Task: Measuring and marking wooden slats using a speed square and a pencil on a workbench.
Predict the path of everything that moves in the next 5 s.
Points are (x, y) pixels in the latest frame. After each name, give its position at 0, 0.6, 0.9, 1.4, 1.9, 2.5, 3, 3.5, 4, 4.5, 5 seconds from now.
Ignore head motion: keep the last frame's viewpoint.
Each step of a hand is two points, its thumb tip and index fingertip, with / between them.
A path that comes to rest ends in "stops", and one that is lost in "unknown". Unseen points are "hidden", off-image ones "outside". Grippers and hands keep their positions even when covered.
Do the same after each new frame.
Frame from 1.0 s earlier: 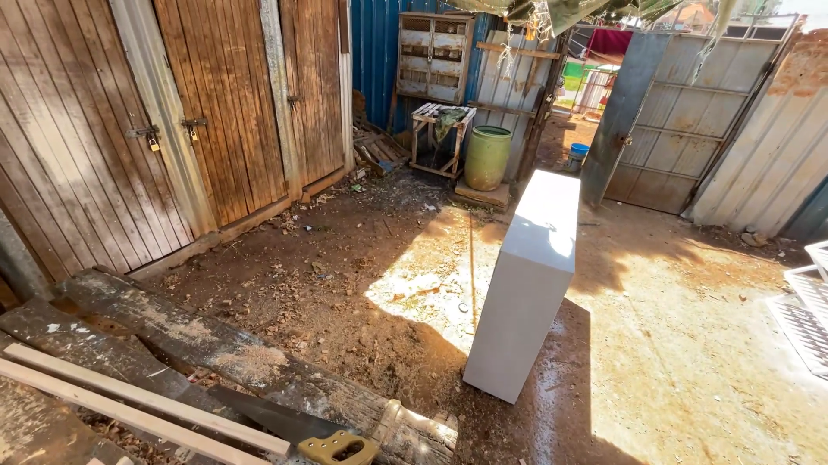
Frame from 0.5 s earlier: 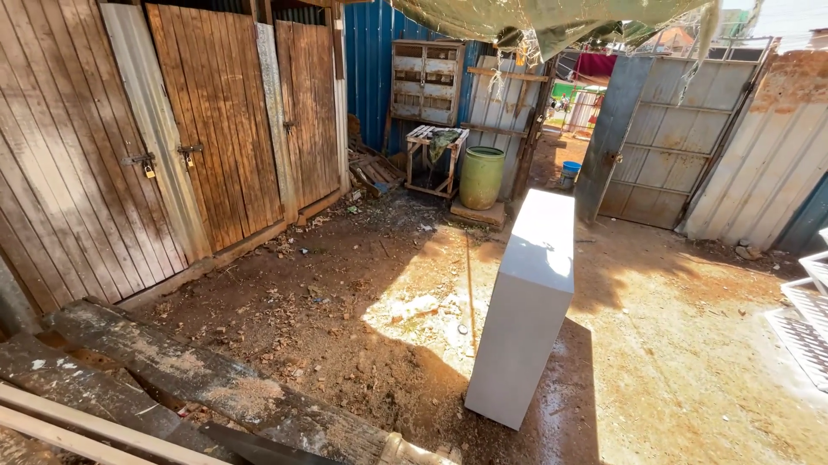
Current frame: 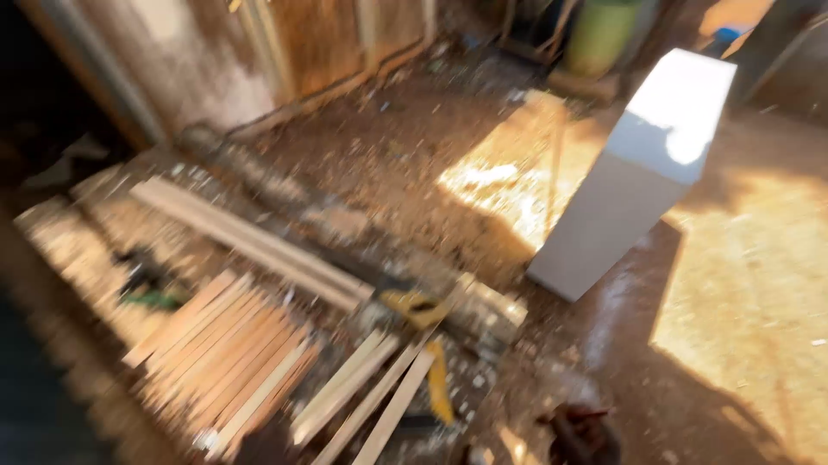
red and black pencil: (577, 417) (512, 411) (474, 419) (466, 419) (540, 425) (530, 427) (532, 431) (528, 429) (465, 413) (471, 444) (468, 443)
reddish wooden slat: hidden (309, 374) (349, 337) (373, 321) (325, 366) (295, 434) (284, 452) stops
pale wooden slat: (336, 385) (336, 385) (336, 385) (336, 385) (336, 385) (336, 385) (305, 437) (301, 421) (343, 356) (353, 345) (374, 346)
left hand: (317, 442)/(291, 456) (338, 400)/(353, 376) (382, 375)/(400, 378) (412, 371)/(424, 397) (377, 429)/(363, 430) outside outside (272, 459)/outside (339, 374)/(356, 385) (356, 368)/(375, 356) (375, 363)/(392, 363)
right hand: (563, 419)/(566, 421) (486, 421)/(486, 420) (447, 434)/(450, 437) (436, 429)/(439, 433) (510, 432)/(514, 431) (504, 434)/(509, 435) (505, 436)/(511, 438) (505, 436)/(508, 438) (437, 431)/(442, 436) (440, 462)/(442, 462) (438, 458)/(440, 458)

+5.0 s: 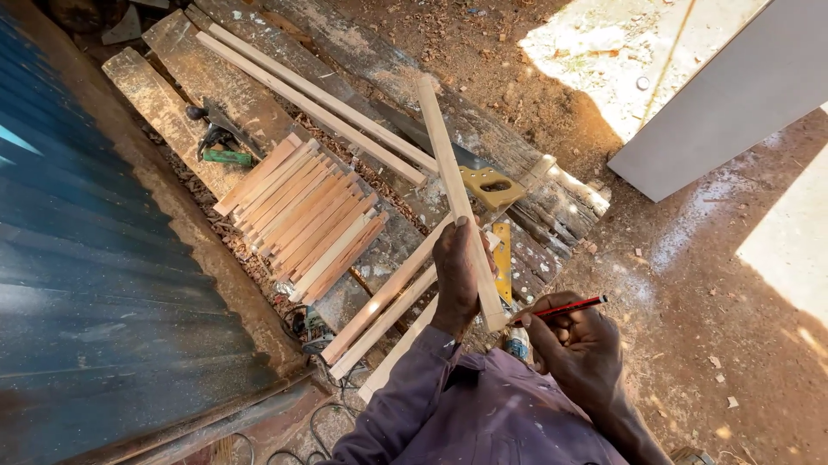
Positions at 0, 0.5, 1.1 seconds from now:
red and black pencil: (559, 310) (554, 307) (549, 286)
pale wooden slat: (461, 204) (448, 189) (441, 188)
right hand: (524, 317)/(526, 318) (519, 309)/(522, 312) (514, 298)/(516, 302)

